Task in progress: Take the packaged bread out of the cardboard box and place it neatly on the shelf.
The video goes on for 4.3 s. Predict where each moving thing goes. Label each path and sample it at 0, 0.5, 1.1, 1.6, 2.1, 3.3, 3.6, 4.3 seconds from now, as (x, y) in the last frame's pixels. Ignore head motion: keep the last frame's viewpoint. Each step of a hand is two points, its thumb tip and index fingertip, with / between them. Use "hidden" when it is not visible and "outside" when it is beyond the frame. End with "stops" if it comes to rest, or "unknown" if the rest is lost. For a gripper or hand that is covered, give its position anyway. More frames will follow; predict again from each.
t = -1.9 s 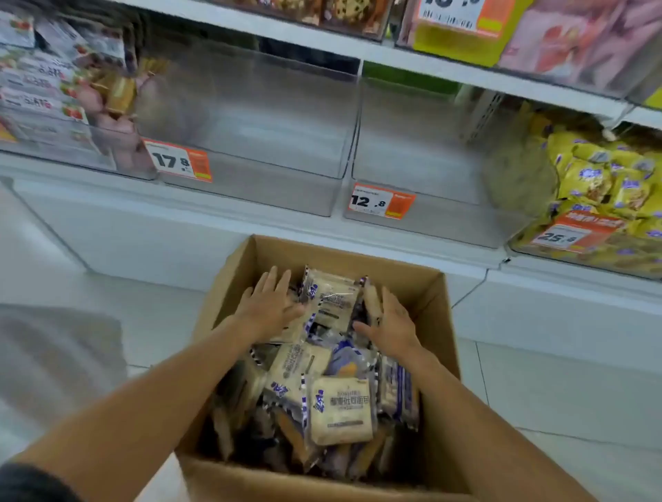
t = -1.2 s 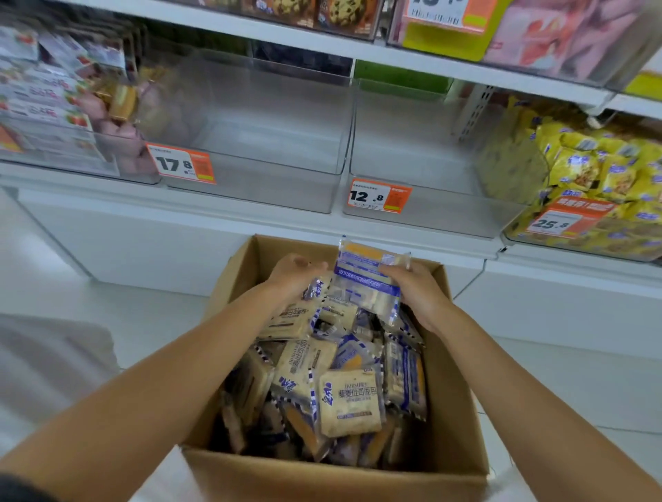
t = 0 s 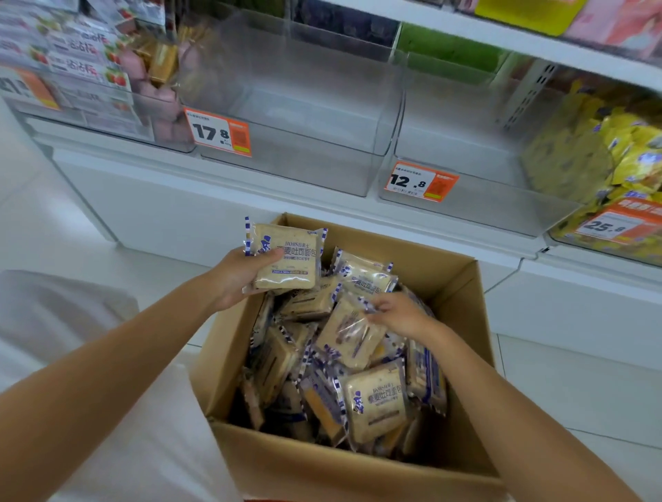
wrapped toast bread packet: (284, 257) (327, 223) (287, 61) (271, 71) (264, 69) (279, 68) stops
wrapped toast bread packet: (352, 329) (343, 229) (302, 67) (273, 82) (268, 82) (274, 77) stops
wrapped toast bread packet: hidden hidden hidden hidden hidden (359, 291) (357, 257) (271, 225)
wrapped toast bread packet: (309, 300) (309, 300) (309, 300) hidden hidden (317, 296) (317, 303) (348, 256)
left hand: (283, 254)/(286, 255) (341, 223)/(336, 230) (225, 52)/(209, 44) (212, 67)/(208, 43) (214, 63)/(206, 39) (320, 276)/(313, 265) (350, 254)/(341, 248) (264, 213)/(263, 214)
right hand: (365, 320)/(366, 320) (360, 235)/(367, 236) (296, 77)/(303, 76) (281, 91)/(299, 80) (279, 102)/(284, 61) (371, 295)/(376, 292) (374, 248)/(375, 231) (369, 246)/(375, 233)

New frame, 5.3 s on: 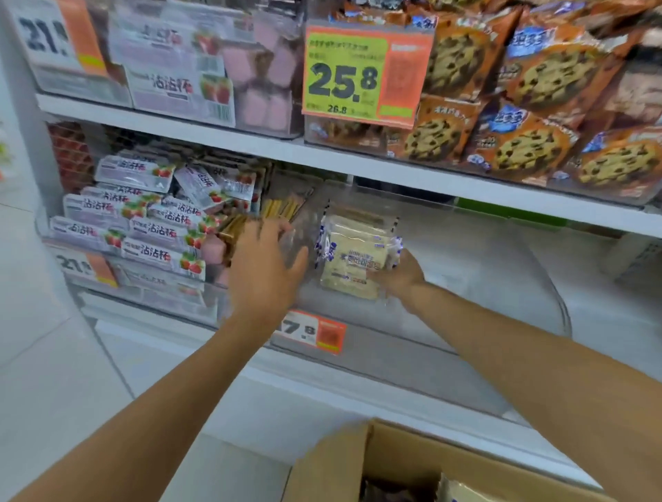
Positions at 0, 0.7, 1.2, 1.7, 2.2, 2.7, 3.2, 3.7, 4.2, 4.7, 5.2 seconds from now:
wrapped toast bread packet: hidden hidden outside outside outside outside outside outside (443, 421) (363, 259) (342, 261)
wrapped toast bread packet: outside outside outside outside outside outside outside outside (471, 436) (360, 273) (338, 276)
left hand: (300, 247)/(286, 231) (298, 247)/(289, 228) (438, 473)/(427, 457) outside/(409, 486) outside outside outside/(468, 499) outside/(457, 475) (434, 410)/(416, 399) (301, 250)/(293, 232) (292, 251)/(285, 232)
right hand: (357, 275)/(375, 257) (344, 277)/(355, 220) (516, 470)/(505, 465) outside outside outside outside (494, 480)/(505, 406) (468, 436)/(454, 398) (363, 290)/(384, 266) (349, 300)/(332, 245)

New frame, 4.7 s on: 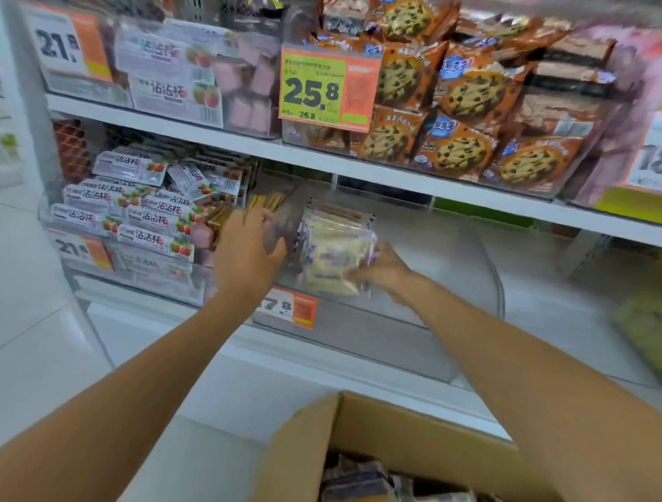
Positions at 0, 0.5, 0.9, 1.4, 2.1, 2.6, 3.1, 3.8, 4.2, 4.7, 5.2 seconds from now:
wrapped toast bread packet: (337, 249) (319, 252) (325, 251) (330, 248) (330, 248) (330, 248) (330, 248) hidden hidden hidden hidden
wrapped toast bread packet: (335, 262) (316, 266) (320, 266) (318, 258) (318, 258) (318, 258) (318, 258) (318, 258) hidden hidden hidden
wrapped toast bread packet: outside outside outside outside outside outside outside (382, 267) (332, 261) (326, 272) (321, 260)
wrapped toast bread packet: outside outside outside outside outside outside outside (381, 291) (329, 272) (324, 288) (319, 274)
left hand: (280, 239)/(273, 222) (272, 239)/(266, 223) (275, 240)/(270, 227) (389, 414)/(380, 410) outside outside outside (280, 251)/(274, 252) (263, 262)/(256, 236) stops
right hand: (336, 276)/(357, 257) (325, 288)/(311, 237) (323, 281)/(316, 236) (437, 421)/(426, 402) outside outside outside (390, 286)/(407, 268) (324, 283)/(336, 239) (321, 300)/(334, 249) (309, 284)/(320, 224)

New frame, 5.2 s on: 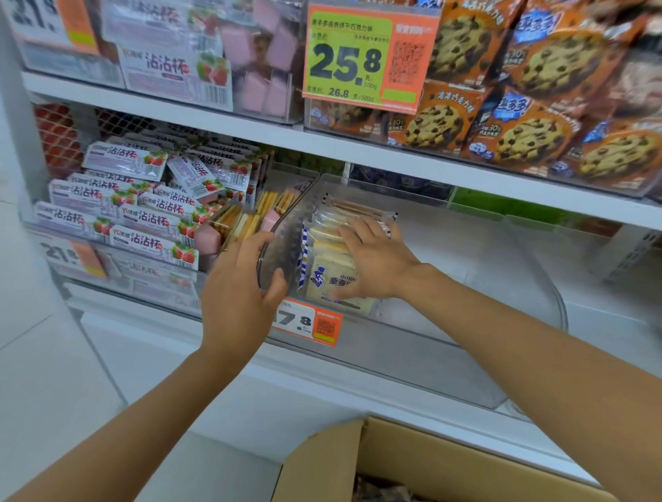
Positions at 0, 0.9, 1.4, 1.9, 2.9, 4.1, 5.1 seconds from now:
wrapped toast bread packet: outside outside outside outside outside outside (413, 253)
wrapped toast bread packet: hidden hidden hidden hidden hidden outside (408, 272)
left hand: (277, 268)/(273, 239) (283, 272)/(271, 243) outside outside outside outside (399, 273)/(374, 223)
right hand: (328, 293)/(339, 224) (350, 268)/(363, 234) outside outside outside outside (419, 280)/(435, 240)

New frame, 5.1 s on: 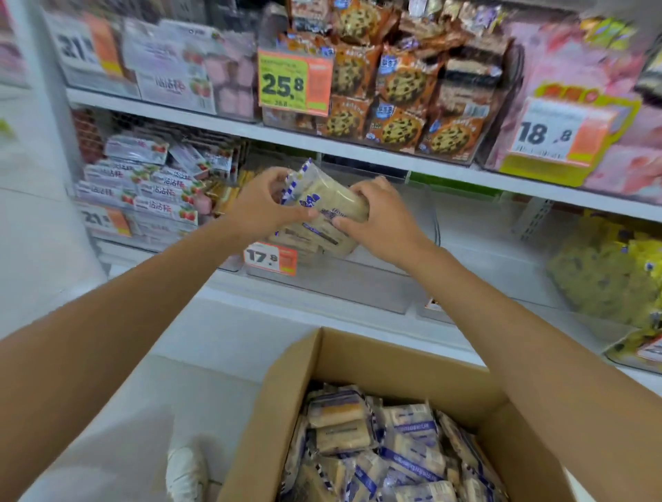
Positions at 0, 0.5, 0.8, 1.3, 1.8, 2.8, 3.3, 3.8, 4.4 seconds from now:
wrapped toast bread packet: (324, 202) (299, 233) (294, 229) (297, 233) (303, 242) stops
wrapped toast bread packet: (325, 214) (303, 253) (295, 246) (294, 252) (288, 249) stops
wrapped toast bread packet: hidden hidden hidden hidden (417, 454) (409, 407) (358, 418) (367, 401) (378, 371)
wrapped toast bread packet: outside outside outside outside outside outside outside (398, 401) (421, 399)
left hand: (318, 214)/(304, 186) (273, 230)/(277, 210) (275, 234)/(278, 211) (279, 229)/(281, 210) (364, 396)/(359, 388) (401, 416)/(408, 408) (348, 425)/(352, 413) (371, 368)/(382, 385) (368, 373)/(374, 370)
right hand: (332, 219)/(346, 197) (306, 252)/(306, 221) (293, 246)/(303, 218) (316, 230)/(325, 222) (404, 409)/(400, 404) (432, 401)/(426, 393) outside/(432, 498) (415, 433)/(396, 418) (424, 411)/(432, 344)

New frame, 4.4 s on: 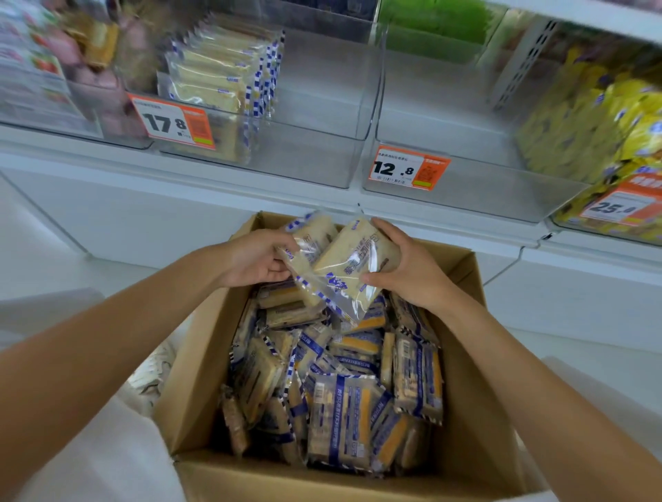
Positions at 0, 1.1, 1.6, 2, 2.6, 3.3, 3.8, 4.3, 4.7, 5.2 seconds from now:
wrapped toast bread packet: (308, 244) (192, 168) (193, 55) (196, 91) (199, 96) (191, 97) (199, 103) (187, 109) stops
wrapped toast bread packet: (352, 267) (277, 139) (301, 44) (302, 70) (313, 66) (316, 72) stops
wrapped toast bread packet: (364, 314) (364, 314) (364, 314) (364, 314) (364, 314) (364, 314) (364, 314) (364, 314) (353, 309) (350, 304)
left hand: (302, 249)/(309, 247) (216, 205)/(228, 153) (189, 60)/(197, 38) (227, 97)/(236, 78) (237, 80)/(237, 50) (210, 57)/(222, 58) (201, 85)/(210, 75) (294, 191)/(294, 196) (313, 287)/(312, 290) (319, 275)/(325, 263)
right hand: (359, 280)/(373, 217) (292, 161)/(320, 124) (318, 75)/(337, 53) (312, 92)/(329, 68) (328, 79)/(329, 34) (270, 72)/(293, 58) (228, 83)/(250, 94) (340, 216)/(331, 208) (365, 319)/(362, 299) (365, 287)/(361, 281)

